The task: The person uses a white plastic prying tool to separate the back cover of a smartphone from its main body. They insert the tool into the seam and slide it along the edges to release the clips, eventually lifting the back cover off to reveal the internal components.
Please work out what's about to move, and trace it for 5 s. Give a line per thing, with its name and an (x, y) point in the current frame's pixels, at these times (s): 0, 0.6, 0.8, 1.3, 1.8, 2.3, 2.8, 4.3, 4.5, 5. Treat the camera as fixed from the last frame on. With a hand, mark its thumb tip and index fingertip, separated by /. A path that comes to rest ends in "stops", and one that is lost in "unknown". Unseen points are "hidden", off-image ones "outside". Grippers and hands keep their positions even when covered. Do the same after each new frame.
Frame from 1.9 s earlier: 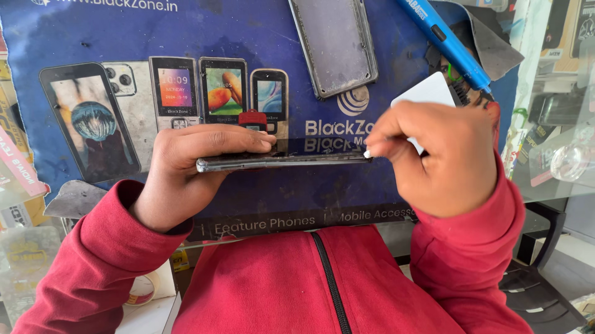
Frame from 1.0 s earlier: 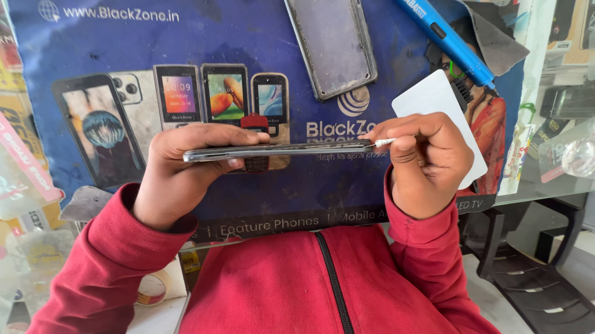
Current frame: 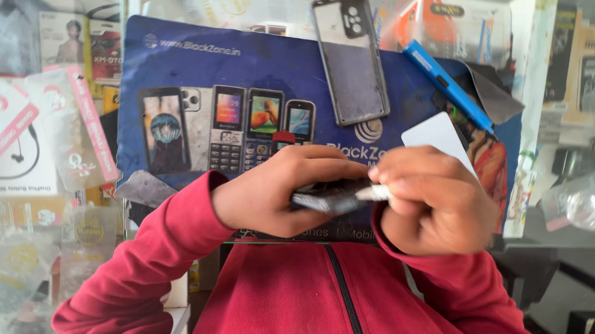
smartphone main body: (330, 195) (329, 196) (324, 187) (320, 185) (322, 186) (317, 190) (320, 198) (307, 184) (304, 193) (296, 184)
smartphone back cover frame: (330, 204) hidden hidden hidden hidden hidden hidden (322, 209) (314, 219) (296, 201)
white prying tool: (374, 193) (363, 207) (358, 199) (360, 197) (381, 193) (370, 181) (363, 189) (369, 190) (380, 182) (358, 179)
left hand: (328, 214)/(367, 166) (322, 199)/(347, 155) (317, 196)/(343, 147) (322, 247)/(335, 140) (314, 241)/(328, 149) (309, 247)/(329, 150) (313, 257)/(329, 160) (285, 255)/(325, 152) (253, 252)/(332, 172) (240, 147)/(340, 207)
right hand: (395, 176)/(404, 177) (393, 204)/(377, 193) (381, 210)/(377, 197) (363, 200)/(381, 198) (402, 173)/(405, 176) (398, 154)/(383, 166) (391, 169)/(364, 176) (390, 175)/(391, 175) (397, 167)/(394, 168) (378, 167)/(372, 169)

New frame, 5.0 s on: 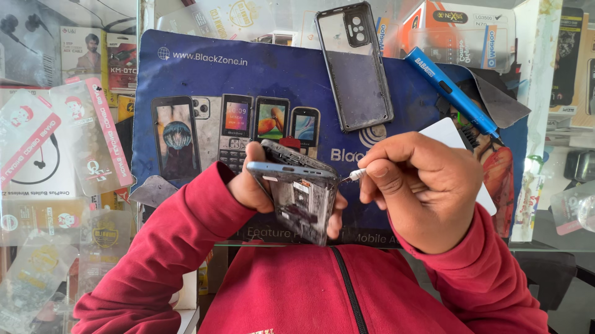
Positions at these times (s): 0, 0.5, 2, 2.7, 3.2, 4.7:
smartphone main body: (297, 181) (308, 201) (320, 188) (311, 172) (305, 165) (298, 161)
smartphone back cover frame: (297, 198) (299, 216) (320, 189) (311, 173) (305, 166) (298, 163)
white prying tool: (355, 174) (343, 204) (339, 225) (341, 206) (339, 200) (335, 214)
black and orange flex cable: (301, 197) (300, 210) (319, 183) (310, 164) (305, 160) (298, 155)
left hand: (243, 145)/(341, 205) (283, 140)/(324, 190) (295, 122)/(322, 146) (271, 103)/(335, 124) (257, 100)/(333, 114) (250, 97)/(322, 113)
right hand: (373, 161)/(370, 165) (356, 187)/(353, 192) (343, 224)/(342, 226) (344, 202)/(348, 203) (347, 195)/(347, 197) (341, 213)/(339, 210)

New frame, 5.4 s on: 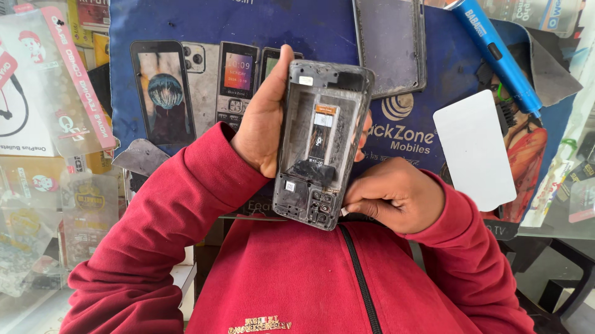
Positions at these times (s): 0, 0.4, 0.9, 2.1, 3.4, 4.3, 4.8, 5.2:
smartphone main body: (323, 143) (310, 123) (317, 93) (322, 90) (324, 116) (303, 100) (306, 96) (310, 105)
smartphone back cover frame: (323, 146) (311, 125) (322, 93) (331, 89) (339, 99) (319, 94) (318, 92) (320, 98)
white prying tool: (344, 211) (348, 192) (389, 152) (368, 189) (372, 159) (365, 158) (367, 158) (360, 150)
black and orange flex cable: (321, 133) (309, 115) (316, 82) (318, 79) hidden hidden hidden hidden
left hand: (277, 48)/(357, 93) (251, 41)/(337, 75) (241, 25)/(333, 26) (235, 37)/(326, 37) (307, 47)/(266, 45) (292, 60)/(263, 47) (302, 55)/(265, 44) (308, 54)/(265, 51)
right hand: (352, 209)/(350, 209) (357, 190)/(355, 190) (402, 158)/(390, 163) (370, 196)/(386, 189) (376, 163)/(379, 179) (367, 158)/(377, 174) (376, 165)/(374, 160) (363, 152)/(368, 163)

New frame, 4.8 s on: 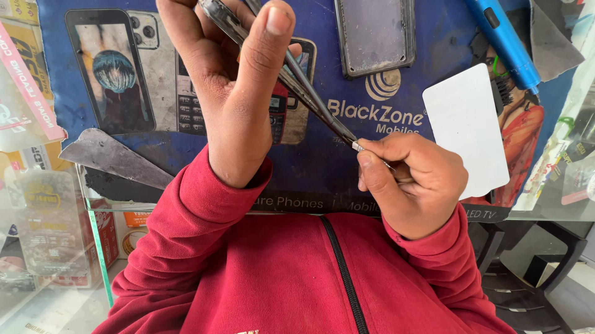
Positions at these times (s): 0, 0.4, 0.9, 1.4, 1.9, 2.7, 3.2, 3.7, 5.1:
smartphone main body: (284, 74) (289, 85) (290, 72) (287, 84) (281, 85) (276, 90) (286, 97) (333, 113) (344, 151)
smartphone back cover frame: (297, 70) (301, 77) (312, 68) (312, 82) (281, 64) (282, 66) (302, 62) (363, 78) (354, 160)
white prying tool: (357, 147) (348, 139) (361, 130) (363, 128) (360, 122) (398, 112) (353, 127) hidden (433, 86)
left hand: (275, 19)/(226, 4) (283, 19)/(228, 14) (315, 40)/(238, 26) (299, 46)/(223, 31) (302, 52)/(222, 50) (314, 56)/(228, 32) (356, 77)/(250, 38) (416, 110)/(318, 46) (336, 129)/(371, 86)
right hand: (366, 155)/(365, 149) (353, 141)/(357, 154) (374, 138)/(368, 170) (369, 129)/(377, 146) (365, 121)/(357, 148) (392, 122)/(375, 109) (350, 165)/(347, 145) (352, 175)/(355, 158) (378, 135)/(405, 91)

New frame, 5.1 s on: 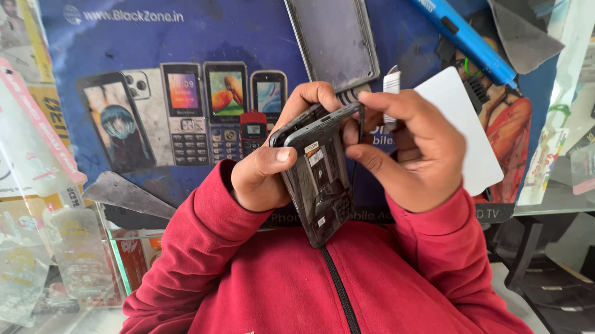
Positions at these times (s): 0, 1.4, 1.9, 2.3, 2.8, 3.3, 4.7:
smartphone main body: (307, 167) (269, 172) (263, 170) (260, 164) (276, 143) (220, 148) (222, 172)
smartphone back cover frame: (323, 173) (291, 202) (289, 207) (286, 204) (344, 145) (343, 147) (373, 98)
white prying tool: (391, 91) hidden hidden (337, 188) (352, 168) (385, 179) (475, 140)
small circuit board: hidden hidden hidden hidden (299, 152) (295, 151) (195, 285)
black and orange flex cable: (318, 169) (287, 192) (284, 195) (283, 189) (252, 165) (223, 141) (220, 163)
left hand: (283, 152)/(332, 98) (197, 170)/(291, 129) (190, 172)/(284, 130) (177, 168)/(266, 123) (279, 179)/(266, 116) (231, 173)/(245, 105) (266, 210)/(208, 183)
right hand: (348, 144)/(366, 100) (324, 244)/(350, 219) (325, 242)/(347, 219) (330, 237)/(355, 217) (345, 205)/(366, 201) (376, 181)/(375, 182) (387, 166)/(443, 125)

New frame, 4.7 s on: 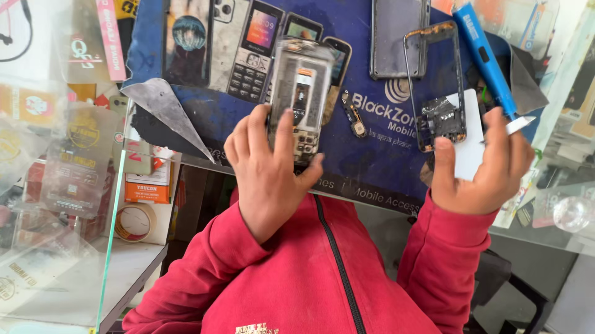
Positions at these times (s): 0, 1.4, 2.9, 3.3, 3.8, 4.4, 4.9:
smartphone main body: (299, 102) (249, 117) (286, 128) (285, 127) (278, 123) (274, 122) (279, 122)
white prying tool: (517, 125) (364, 101) stops
black and orange flex cable: (301, 94) hidden (287, 139) (287, 139) (285, 140) (286, 163) (300, 171)
left hand: (315, 155)/(287, 105) (253, 135)/(252, 116) (265, 100)/(275, 74) (266, 99)/(276, 84) (263, 97)/(268, 82) (258, 101)/(267, 83) (261, 102)/(266, 89)
right hand: (437, 140)/(490, 116) (277, 104)/(263, 93) (314, 177)/(311, 160) (289, 188)/(289, 164) (298, 117)/(295, 116) (304, 169)/(292, 165) (311, 180)/(319, 177)

